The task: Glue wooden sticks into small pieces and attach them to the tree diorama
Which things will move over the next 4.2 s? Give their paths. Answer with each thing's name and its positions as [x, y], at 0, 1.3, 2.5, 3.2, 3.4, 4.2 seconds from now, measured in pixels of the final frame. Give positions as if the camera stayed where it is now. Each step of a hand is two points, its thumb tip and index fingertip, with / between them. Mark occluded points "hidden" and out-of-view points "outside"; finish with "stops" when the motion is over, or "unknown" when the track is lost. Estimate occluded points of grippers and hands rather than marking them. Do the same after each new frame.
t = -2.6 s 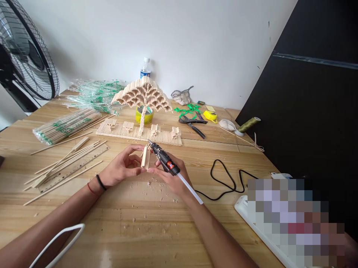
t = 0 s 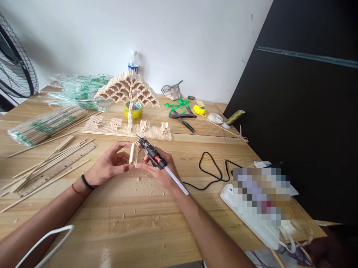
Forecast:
black hot glue gun: [152, 153] [158, 151] [154, 155] [154, 157] [152, 157] [149, 160]
left hand: [132, 167]/[133, 146] [134, 166]/[133, 147] [134, 170]/[134, 150] [130, 160]/[136, 149] [131, 161]/[137, 150] [134, 162]/[135, 158]
right hand: [133, 165]/[140, 155] [143, 158]/[149, 159] [136, 167]/[149, 164] [159, 164]/[155, 162] [157, 165]/[154, 159] [148, 156]/[146, 161]

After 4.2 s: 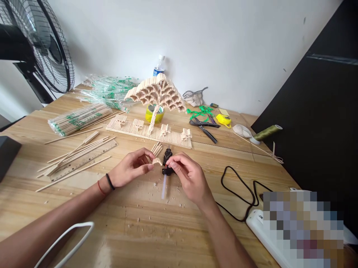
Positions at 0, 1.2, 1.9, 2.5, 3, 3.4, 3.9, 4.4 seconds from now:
left hand: [155, 165]/[154, 160] [154, 163]/[155, 162] [157, 172]/[156, 162] [154, 162]/[154, 163] stops
right hand: [171, 161]/[167, 166] [177, 157]/[172, 159] [173, 156]/[170, 157] [171, 158]/[169, 161] [172, 157]/[173, 162] [180, 153]/[183, 166] [174, 156]/[174, 154] [177, 155]/[178, 154]

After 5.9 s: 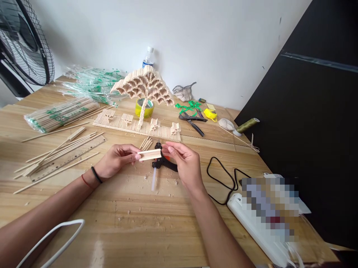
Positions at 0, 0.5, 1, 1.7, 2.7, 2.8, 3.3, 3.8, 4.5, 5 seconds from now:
right hand: [167, 146]/[165, 143] [171, 143]/[167, 146] [169, 146]/[170, 141] [169, 145]/[164, 143] [159, 154]/[158, 153] [159, 153]/[159, 152] [158, 153]/[158, 153] [160, 153]/[157, 154] stops

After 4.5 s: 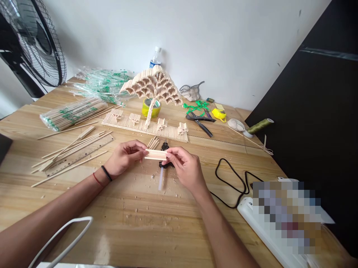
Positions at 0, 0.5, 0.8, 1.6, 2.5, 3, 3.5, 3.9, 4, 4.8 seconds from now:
right hand: [167, 153]/[165, 155] [167, 154]/[165, 156] [167, 153]/[166, 156] [165, 157]/[164, 160] [175, 147]/[178, 160] [174, 148]/[175, 150] [204, 136]/[205, 150] [176, 146]/[171, 151] [167, 153]/[164, 154] [166, 157]/[164, 160]

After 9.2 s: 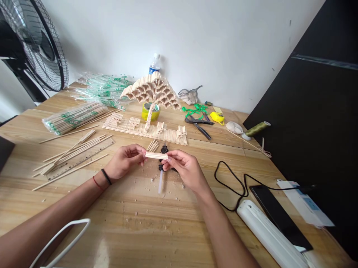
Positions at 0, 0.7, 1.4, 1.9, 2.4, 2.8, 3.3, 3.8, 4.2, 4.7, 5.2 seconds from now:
left hand: [149, 157]/[146, 155] [149, 156]/[146, 157] [148, 158]/[146, 165] [150, 156]/[146, 164] [150, 157]/[148, 166] [150, 158]/[149, 158] [151, 156]/[149, 157] [151, 157]/[146, 160] [150, 154]/[147, 156] [150, 155]/[151, 156] [153, 165]/[152, 153]
right hand: [166, 157]/[164, 157] [164, 158]/[162, 162] [164, 157]/[165, 164] [166, 156]/[163, 162] [165, 158]/[165, 157] [164, 159]/[163, 157] [165, 157]/[164, 157] [165, 158]/[164, 159] [166, 155]/[163, 155] [165, 157]/[161, 155] [155, 164]/[153, 155]

